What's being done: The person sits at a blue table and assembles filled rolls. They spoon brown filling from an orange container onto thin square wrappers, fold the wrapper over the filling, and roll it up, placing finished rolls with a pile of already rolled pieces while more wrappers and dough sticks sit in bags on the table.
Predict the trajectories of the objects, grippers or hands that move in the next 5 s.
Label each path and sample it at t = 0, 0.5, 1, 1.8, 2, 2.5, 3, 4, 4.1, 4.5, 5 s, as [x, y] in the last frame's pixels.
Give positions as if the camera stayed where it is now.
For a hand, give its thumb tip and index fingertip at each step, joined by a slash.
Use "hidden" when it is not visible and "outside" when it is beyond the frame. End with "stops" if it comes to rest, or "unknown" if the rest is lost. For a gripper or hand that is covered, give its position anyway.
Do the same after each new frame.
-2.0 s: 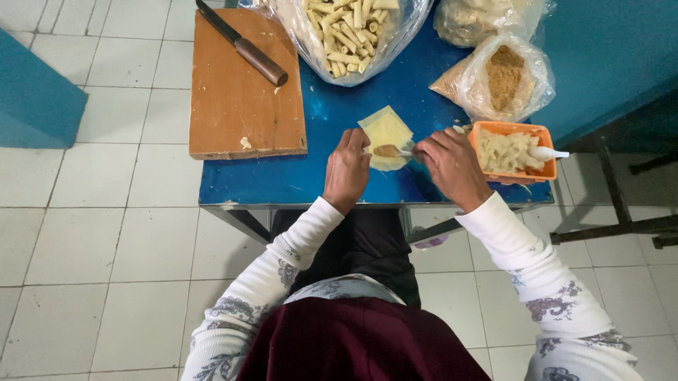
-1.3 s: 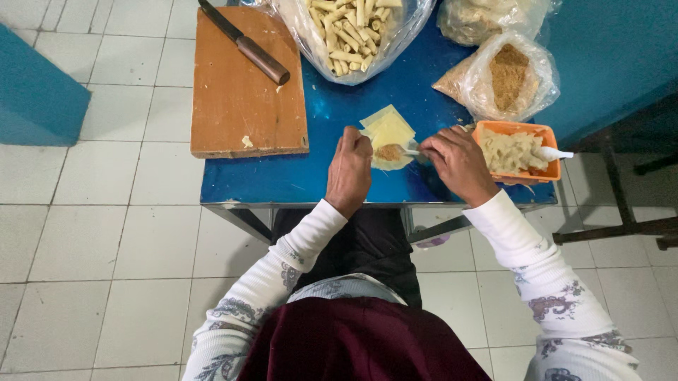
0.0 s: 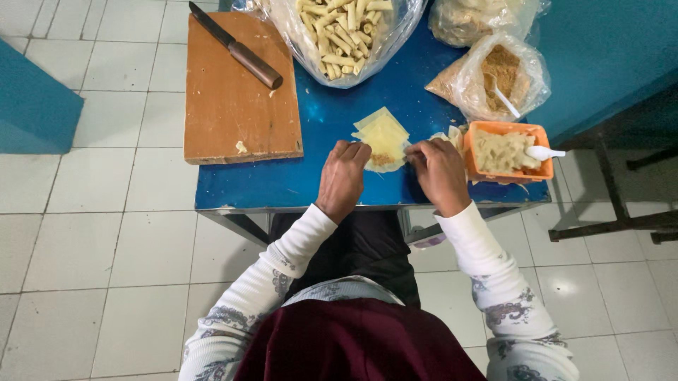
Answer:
left hand: [359, 162]/[365, 154] [370, 157]/[369, 155] [374, 159]/[372, 146] [375, 148]/[376, 148] [371, 158]/[377, 151] [378, 152]/[375, 151] [376, 147]/[374, 147] [375, 157]/[376, 146] [376, 154]/[377, 145] [368, 153]/[371, 142] [377, 172]/[381, 154]
right hand: [410, 157]/[410, 151] [402, 158]/[404, 149] [398, 167]/[394, 157] [392, 158]/[389, 150] [389, 159]/[389, 151] [385, 156]/[388, 150] [383, 157]/[387, 149] [385, 153]/[389, 146] [385, 151]/[389, 144] [396, 159]/[386, 141] [394, 132]/[378, 111]

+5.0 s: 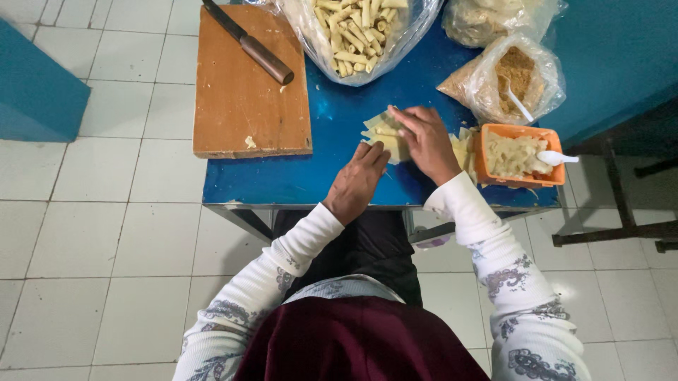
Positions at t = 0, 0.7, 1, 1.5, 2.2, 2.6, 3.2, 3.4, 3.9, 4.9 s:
white plastic spoon: [518, 103] [518, 103] [518, 103] [510, 100] [517, 110] [524, 104] [405, 144] [403, 144] [407, 147] [510, 102]
thin yellow wrapper: [387, 130] [394, 18] [394, 4] stops
left hand: [384, 172]/[389, 154] [389, 177]/[395, 154] [389, 178]/[395, 155] [389, 177]/[393, 155] [388, 177]/[394, 155] [386, 174]/[391, 154] [370, 153]/[360, 141] [371, 151]/[364, 146] [372, 152]/[375, 145] [372, 151]/[372, 133]
right hand: [402, 131]/[387, 110] [423, 9]/outside [516, 50]/[507, 49] [520, 92]/[529, 94] [531, 113]/[530, 115] [540, 106]/[540, 104] [426, 144]/[425, 142] [422, 145]/[425, 144] [427, 143]/[431, 144] [417, 153]/[416, 144]

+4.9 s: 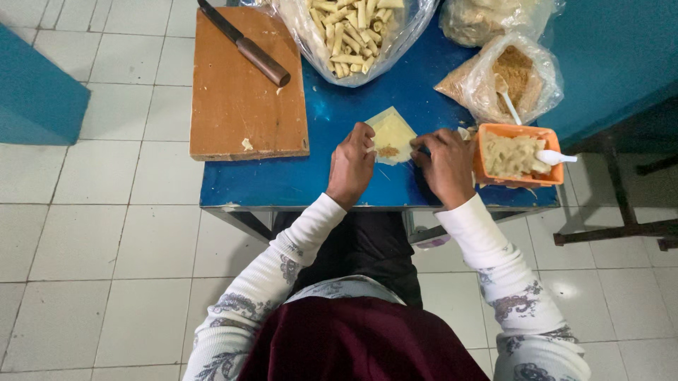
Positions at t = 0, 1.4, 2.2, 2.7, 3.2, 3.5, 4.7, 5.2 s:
left hand: [370, 152]/[370, 134] [385, 152]/[387, 148] [384, 147]/[382, 146] [377, 137]/[381, 138] [379, 164]/[385, 146] [388, 175]/[388, 152] stops
right hand: [416, 153]/[414, 144] [399, 142]/[403, 140] [390, 152]/[396, 147] [391, 148]/[398, 145] [402, 147]/[391, 129] [405, 125]/[383, 98] [516, 47]/[506, 50] [516, 92]/[523, 93]

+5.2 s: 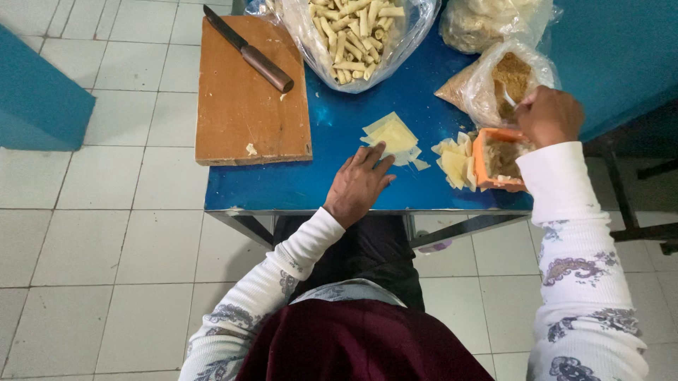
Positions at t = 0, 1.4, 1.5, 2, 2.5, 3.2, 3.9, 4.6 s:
white plastic spoon: [510, 99] [410, 146] [409, 148] [410, 149] [524, 99] [507, 106] stops
left hand: [393, 179]/[391, 157] [371, 152]/[364, 140] [370, 150]/[365, 138] [375, 141]/[372, 141] [384, 146]/[380, 134] [390, 168]/[391, 144] [391, 163]/[392, 146] [386, 144]/[388, 142]
right hand: [515, 97]/[522, 98] [430, 145]/[432, 144] [427, 148]/[431, 148] [432, 151]/[436, 152] [546, 108]/[541, 111] [414, 149]/[416, 142] [406, 145]/[407, 143] [403, 138]/[407, 134]

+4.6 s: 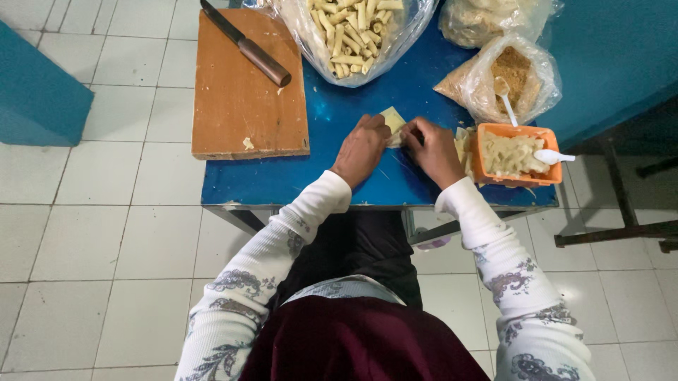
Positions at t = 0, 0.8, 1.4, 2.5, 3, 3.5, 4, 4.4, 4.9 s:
white plastic spoon: [506, 102] [506, 102] [506, 102] [506, 102] [506, 101] [506, 101] [513, 96] [508, 96] [486, 106]
thin yellow wrapper: [394, 127] [394, 126] [394, 123] [391, 112] hidden hidden hidden hidden hidden
thin yellow wrapper: hidden hidden hidden [390, 132] [401, 129] [392, 151] [375, 155] stops
left hand: [385, 140]/[387, 138] [387, 134]/[385, 134] [389, 131]/[387, 127] [379, 131]/[368, 110] [385, 120]/[383, 109] [376, 146]/[369, 143] [351, 156]/[351, 145] [352, 165]/[347, 142] [352, 165]/[350, 141]
right hand: [402, 133]/[406, 130] [394, 142]/[399, 136] [393, 135]/[396, 131] [396, 111]/[386, 85] [472, 4]/outside [505, 98]/[516, 98] [535, 97]/[528, 101] [515, 91]/[515, 91] [506, 118]/[502, 114]

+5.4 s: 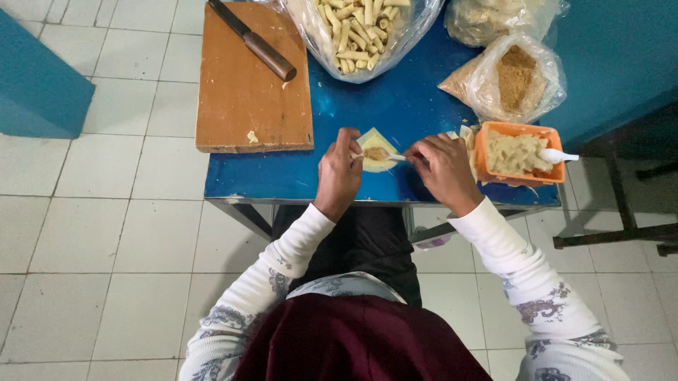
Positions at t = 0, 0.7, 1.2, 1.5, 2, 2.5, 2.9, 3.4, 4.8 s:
white plastic spoon: [389, 157] [420, 149] [522, 95] [516, 102] stops
left hand: [357, 159]/[356, 135] [366, 155]/[362, 127] [371, 163]/[365, 132] [369, 167]/[365, 140] [372, 174]/[371, 150] [375, 179]/[373, 152] [368, 163]/[370, 156] [374, 160]/[369, 153] [367, 152]/[366, 142]
right hand: [408, 158]/[411, 158] [444, 155]/[445, 153] [535, 94]/[530, 96] [413, 154]/[411, 149] [398, 159]/[402, 153] [390, 169]/[384, 157] [386, 152]/[387, 149] [380, 160]/[382, 154] [390, 161]/[380, 145]

